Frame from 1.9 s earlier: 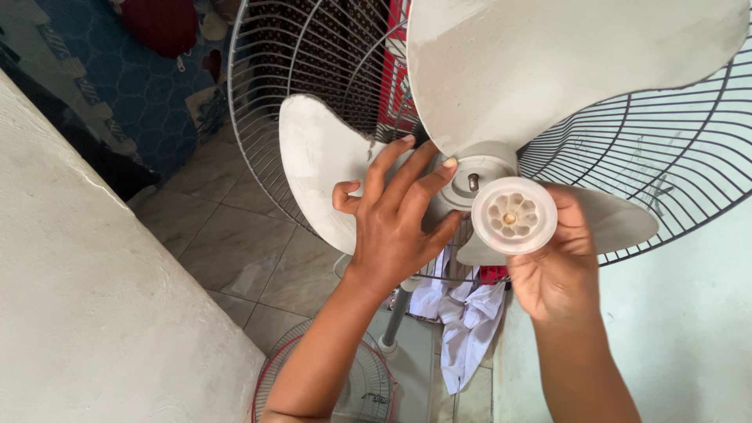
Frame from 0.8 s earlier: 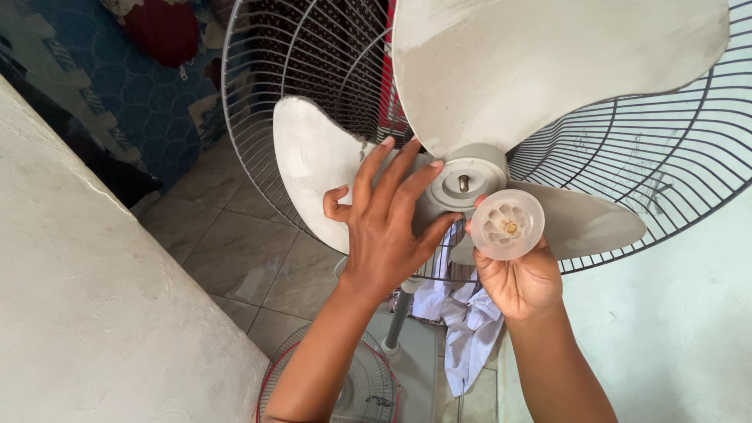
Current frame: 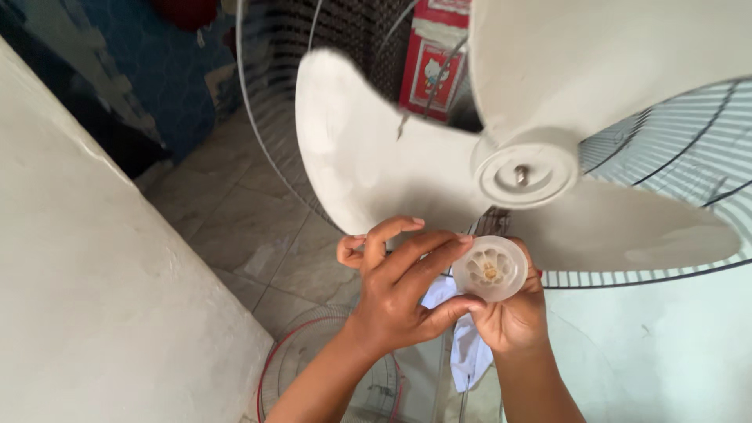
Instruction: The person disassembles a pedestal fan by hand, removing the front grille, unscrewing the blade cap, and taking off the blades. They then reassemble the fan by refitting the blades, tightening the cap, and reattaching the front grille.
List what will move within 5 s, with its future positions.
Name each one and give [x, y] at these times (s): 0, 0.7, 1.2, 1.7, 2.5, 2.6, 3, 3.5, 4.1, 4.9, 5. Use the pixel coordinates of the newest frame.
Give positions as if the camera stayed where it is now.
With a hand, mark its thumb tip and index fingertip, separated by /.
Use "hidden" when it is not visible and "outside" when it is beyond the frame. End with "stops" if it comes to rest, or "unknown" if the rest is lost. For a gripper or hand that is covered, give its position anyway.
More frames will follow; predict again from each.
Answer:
round translucent white blade cap: [490, 269] [365, 361] [357, 382] [354, 378] [333, 382] stops
left hand: [487, 301]/[463, 241] [371, 371]/[354, 338] [356, 385]/[355, 367] [369, 383]/[362, 364] [366, 338]/[365, 325] [386, 322]/[384, 310] [447, 274]/[448, 255] [487, 208]/[455, 136] [491, 207]/[465, 140] [501, 218]/[458, 158] [498, 222]/[457, 165]
right hand: [502, 282]/[497, 244] [385, 360]/[381, 334] [359, 377]/[361, 362] [355, 376]/[348, 357] [383, 336]/[380, 324] [401, 318]/[400, 311] [494, 269]/[507, 258] [507, 204]/[567, 164] [507, 198]/[563, 148] [521, 202]/[551, 148] [519, 205]/[552, 151]

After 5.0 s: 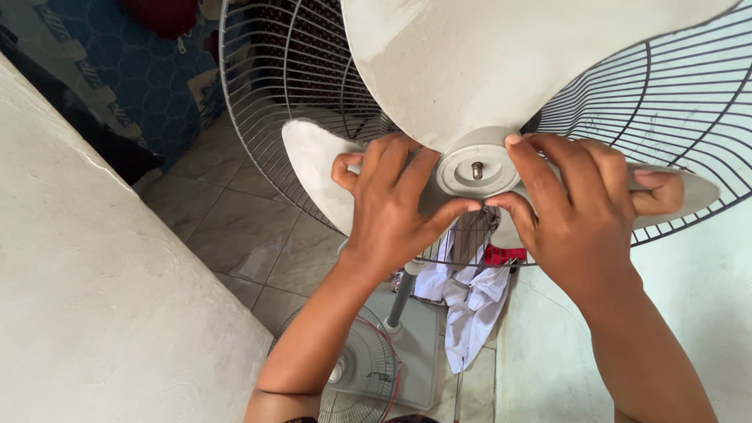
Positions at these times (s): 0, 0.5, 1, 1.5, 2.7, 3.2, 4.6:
white three-blade fan propeller: [477, 169] [478, 166] [480, 166] [480, 167] [485, 174] [489, 189] [438, 235]
left hand: [474, 208]/[433, 157] [470, 195]/[440, 147] [480, 185]/[443, 140] [471, 183]/[446, 149] [452, 185]/[421, 144] [457, 194]/[428, 157] [226, 260]/[244, 225]
right hand: [491, 191]/[516, 140] [479, 200]/[534, 144] [497, 180]/[541, 147] [493, 181]/[540, 158] [560, 182]/[561, 187] [588, 190]/[575, 207] [541, 219]/[522, 226]

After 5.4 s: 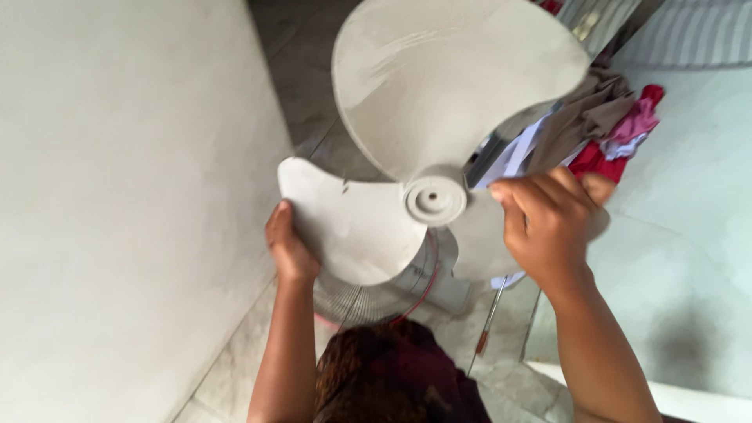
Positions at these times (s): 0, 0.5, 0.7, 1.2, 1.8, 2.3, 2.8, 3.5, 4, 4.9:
white three-blade fan propeller: [434, 197] [392, 224] [387, 242] [380, 252] [373, 255] [368, 240] stops
left hand: [280, 204]/[294, 205] [313, 267]/[315, 253] [325, 284]/[320, 263] [321, 286]/[319, 272] [329, 280]/[309, 264] [388, 181]/[382, 161] [424, 72]/[394, 32] [417, 63]/[400, 31] [416, 64]/[400, 31] [364, 232]/[358, 225]
right hand: [506, 185]/[498, 197] [426, 213]/[426, 215] [414, 229]/[413, 231] [407, 245]/[392, 236] [399, 259]/[389, 231] [470, 192]/[471, 176] [747, 116]/outside [751, 140]/outside outside [422, 241]/[415, 221]

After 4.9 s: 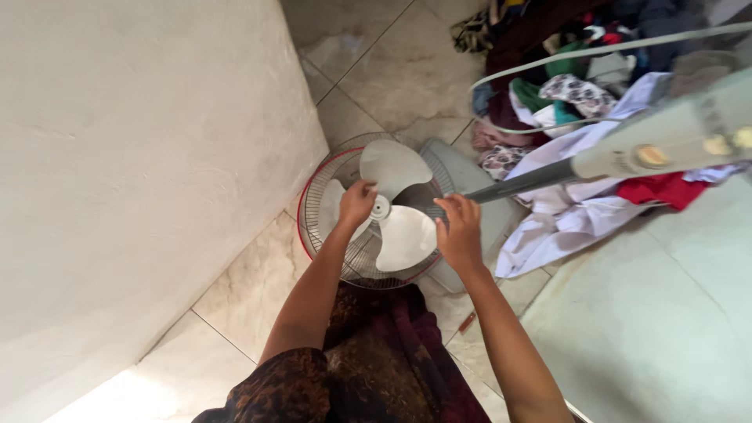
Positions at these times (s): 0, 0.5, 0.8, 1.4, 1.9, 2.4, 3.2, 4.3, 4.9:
white three-blade fan propeller: [378, 208] [381, 206] [383, 204] [386, 200] [398, 205] [509, 222] outside hidden hidden
left hand: [381, 183]/[376, 172] [332, 229]/[316, 221] [334, 232]/[329, 219] [333, 233]/[322, 222] [318, 232]/[312, 207] [332, 184]/[341, 166] [628, 122]/outside unknown
right hand: [438, 216]/[437, 195] [429, 218]/[435, 198] [439, 219]/[437, 203] [453, 221]/[450, 208] [514, 247]/[514, 239] [709, 331]/[714, 317] outside outside outside

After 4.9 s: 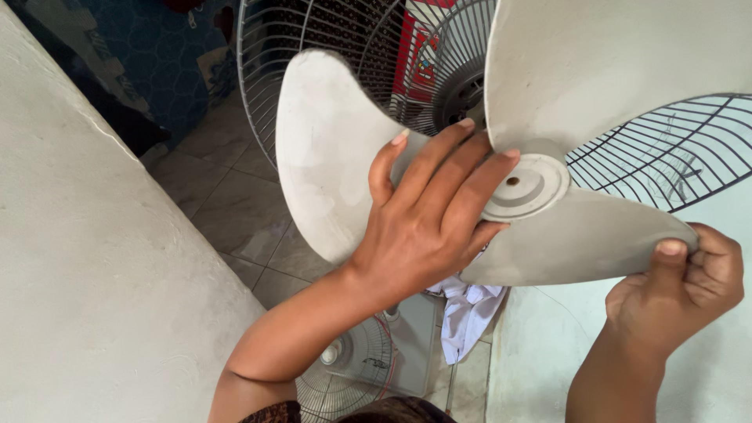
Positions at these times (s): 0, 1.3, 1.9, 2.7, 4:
white three-blade fan propeller: [516, 183] [505, 161] [500, 148] [500, 144] [495, 150]
left hand: [506, 218]/[504, 150] [487, 190]/[499, 128] [478, 176]/[496, 113] [479, 173]/[497, 107] [488, 146]/[488, 148]
right hand: [668, 238]/[674, 241] [568, 171]/[558, 163] [554, 153]/[550, 151] [554, 155]/[548, 147] [521, 168]/[538, 141]

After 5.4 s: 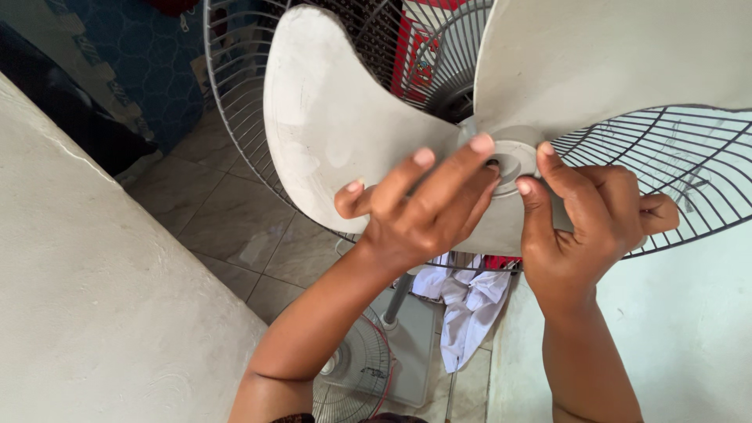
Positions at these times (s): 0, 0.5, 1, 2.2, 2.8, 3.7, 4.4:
round translucent white blade cap: [328, 364] [328, 364] [328, 364] [328, 364] [328, 364] [331, 358] [380, 314]
left hand: [482, 172]/[480, 166] [488, 204]/[475, 169] [475, 225]/[461, 176] [348, 343]/[344, 332] [336, 357]/[332, 350] [339, 354]/[336, 348] [379, 302]/[381, 283]
right hand: [524, 180]/[543, 158] [522, 175]/[538, 153] [528, 192]/[565, 164] [376, 350]/[369, 337] [351, 370]/[342, 349] [347, 349]/[345, 343] [426, 300]/[423, 269]

